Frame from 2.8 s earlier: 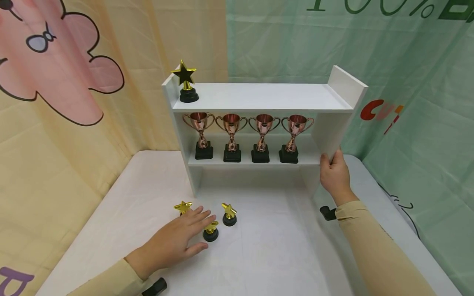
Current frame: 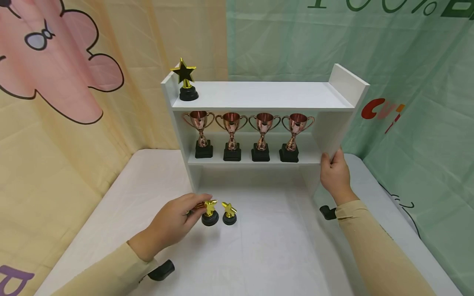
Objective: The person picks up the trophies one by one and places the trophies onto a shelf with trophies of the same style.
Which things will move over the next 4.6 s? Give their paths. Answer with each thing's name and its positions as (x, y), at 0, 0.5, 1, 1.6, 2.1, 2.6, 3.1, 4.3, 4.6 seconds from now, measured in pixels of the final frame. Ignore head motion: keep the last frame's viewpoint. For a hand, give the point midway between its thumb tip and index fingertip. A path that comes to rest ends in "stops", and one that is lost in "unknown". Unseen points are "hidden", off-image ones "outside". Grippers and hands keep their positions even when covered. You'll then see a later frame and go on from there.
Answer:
gold star trophy with black base: (210, 212) (209, 193) (211, 166) (214, 120) (217, 96) (217, 85) stops
left hand: (208, 205) (206, 185) (207, 154) (211, 104) (216, 77) (217, 62) (219, 65) stops

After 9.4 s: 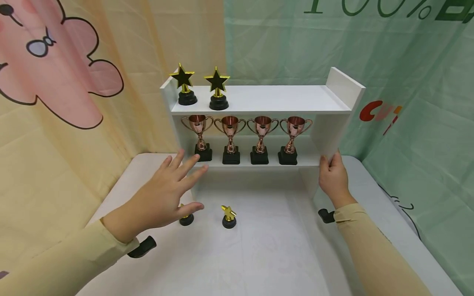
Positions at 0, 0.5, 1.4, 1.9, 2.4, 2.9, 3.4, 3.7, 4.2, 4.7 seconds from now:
left hand: (203, 188) (210, 199) (226, 207) (229, 209) (229, 212) stops

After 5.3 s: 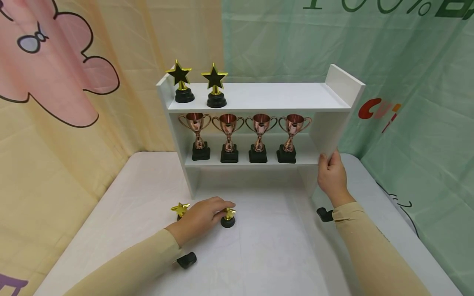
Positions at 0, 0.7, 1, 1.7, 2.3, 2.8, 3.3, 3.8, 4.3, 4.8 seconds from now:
gold star trophy with black base: (228, 216) (229, 215) (231, 211) (235, 203) (236, 194) (240, 184) (242, 169) (246, 144) (245, 121) (242, 100)
left hand: (229, 212) (230, 207) (232, 203) (236, 194) (237, 184) (240, 174) (243, 157) (246, 131) (245, 105) (243, 80)

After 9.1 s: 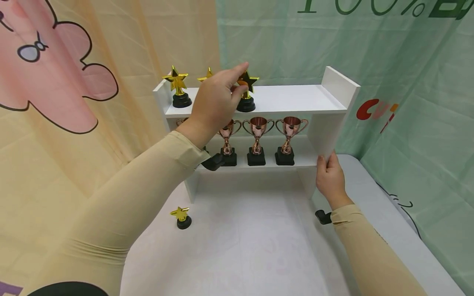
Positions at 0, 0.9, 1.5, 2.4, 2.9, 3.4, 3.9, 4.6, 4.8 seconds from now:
left hand: (247, 73) (247, 73) (244, 70) (220, 109) (197, 158) (183, 183) (179, 196) (175, 207) (176, 208)

